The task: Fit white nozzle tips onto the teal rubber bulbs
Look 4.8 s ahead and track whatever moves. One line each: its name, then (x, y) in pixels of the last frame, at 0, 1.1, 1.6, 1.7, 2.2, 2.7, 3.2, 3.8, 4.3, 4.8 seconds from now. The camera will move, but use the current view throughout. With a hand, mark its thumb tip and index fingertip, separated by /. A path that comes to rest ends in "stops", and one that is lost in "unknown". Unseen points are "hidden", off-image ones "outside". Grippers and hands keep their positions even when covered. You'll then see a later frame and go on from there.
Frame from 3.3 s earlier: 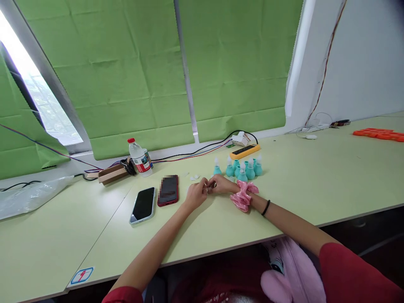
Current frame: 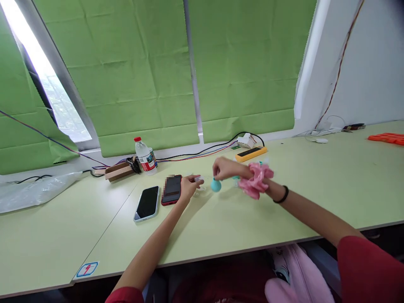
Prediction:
teal rubber bulb: (216, 185) hidden hidden hidden (221, 179) (220, 179) (218, 188) (220, 185) (219, 189) (222, 193)
white nozzle tip: (199, 180) (207, 186) (208, 188) (210, 188) (213, 174) (212, 176) (209, 188) (213, 183) (212, 184) (212, 186)
left hand: (204, 181)/(202, 178) (208, 183)/(206, 184) (211, 187)/(208, 187) (211, 188)/(208, 187) (201, 174)/(204, 173) unknown

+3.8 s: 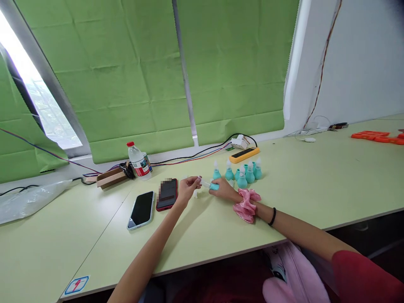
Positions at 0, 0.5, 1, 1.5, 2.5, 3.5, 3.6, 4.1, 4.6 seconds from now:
teal rubber bulb: (215, 187) (214, 192) (217, 195) (216, 195) (214, 197) (213, 178) (215, 176) (216, 178) (214, 179)
white nozzle tip: (208, 185) (206, 187) (206, 189) (206, 189) (205, 189) (209, 172) (210, 172) (214, 171) (214, 173)
translucent nozzle cap: (202, 183) (202, 184) (201, 185) (201, 185) (204, 184) (207, 168) (208, 168) (211, 169) (214, 169)
left hand: (201, 179)/(203, 179) (199, 180)/(200, 182) (199, 180)/(200, 182) (199, 181)/(201, 183) (201, 180)/(201, 191) (198, 184)/(199, 184) (197, 192)/(197, 189) (194, 196)/(202, 189) (200, 190)/(200, 183)
right hand: (211, 191)/(214, 192) (207, 193)/(212, 196) (206, 192)/(209, 195) (206, 189)/(211, 194) (201, 190)/(207, 197) (207, 176)/(208, 176) (209, 177)/(210, 175) (211, 180)/(210, 171) (202, 195)/(198, 188)

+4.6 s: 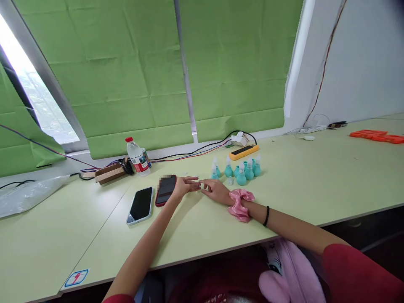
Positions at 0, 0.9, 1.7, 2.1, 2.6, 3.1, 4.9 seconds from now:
white nozzle tip: hidden (192, 189) (192, 189) (200, 193) (200, 194) (199, 194) (203, 192)
left hand: (199, 186)/(199, 179) (184, 177)/(186, 173) (188, 175)/(188, 167) (195, 198)/(198, 195) (199, 196)/(199, 188) (201, 199)/(201, 187) (202, 197)/(201, 187)
right hand: (202, 191)/(197, 184) (203, 190)/(202, 193) (204, 189)/(203, 192) (205, 190)/(203, 192) (206, 193)/(203, 194) (203, 194)/(201, 194) (203, 195)/(198, 191)

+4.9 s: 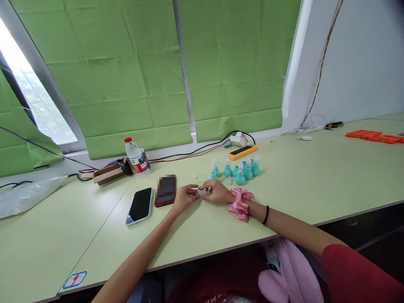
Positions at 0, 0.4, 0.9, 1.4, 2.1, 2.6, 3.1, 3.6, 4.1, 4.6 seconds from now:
teal rubber bulb: (236, 172) (236, 172) (236, 172) (236, 172) (236, 172) (227, 181) (218, 190) (209, 199) (212, 192) (212, 195)
white nozzle tip: (202, 193) (202, 192) (201, 194) (200, 196) (200, 195) (201, 196) (198, 193) (191, 187) (199, 192) (204, 194)
left hand: (202, 197)/(201, 188) (201, 197)/(201, 190) (200, 199)/(203, 194) (198, 201)/(201, 198) (197, 200)/(200, 193) (199, 200)/(200, 195) (197, 198)/(197, 194) (195, 190)/(192, 187) (198, 194)/(201, 188) (201, 193)/(205, 192)
right hand: (202, 196)/(198, 192) (202, 196)/(199, 192) (202, 198)/(199, 194) (202, 200)/(199, 196) (222, 159)/(221, 159) unknown

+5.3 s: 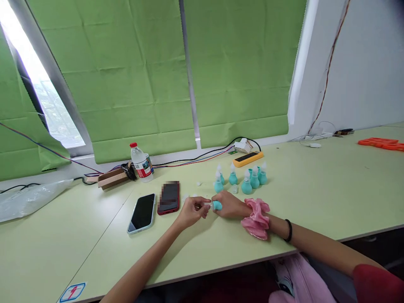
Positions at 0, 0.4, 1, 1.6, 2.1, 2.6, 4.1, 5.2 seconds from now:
teal rubber bulb: (217, 205) (219, 207) (219, 201) (218, 201) (217, 204) (219, 205) (187, 183) (187, 183)
white nozzle tip: (210, 205) (211, 206) (212, 199) (211, 199) (210, 202) (212, 204) (186, 176) (186, 176)
translucent nozzle cap: hidden hidden hidden (206, 198) (206, 201) (208, 204) (185, 172) (185, 172)
left hand: (210, 206)/(212, 204) (213, 207)/(216, 202) (194, 202)/(202, 200) (204, 197)/(203, 198) (204, 201)/(201, 202) (205, 202)/(204, 204) (199, 185)/(202, 186) (204, 202)/(206, 199)
right hand: (216, 210)/(217, 212) (212, 212)/(218, 212) (210, 205)/(217, 206) (211, 205)/(215, 203) (211, 209)/(217, 212) (212, 212)/(220, 212) (207, 199)/(206, 202) (216, 201)/(214, 200)

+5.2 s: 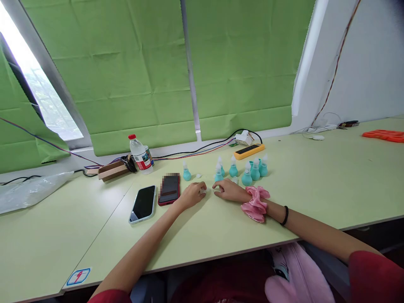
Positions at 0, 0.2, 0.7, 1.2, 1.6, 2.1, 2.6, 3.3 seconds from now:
left hand: (204, 193)/(207, 191) (206, 192)/(208, 188) (207, 193)/(208, 189) (212, 196)/(214, 192) stops

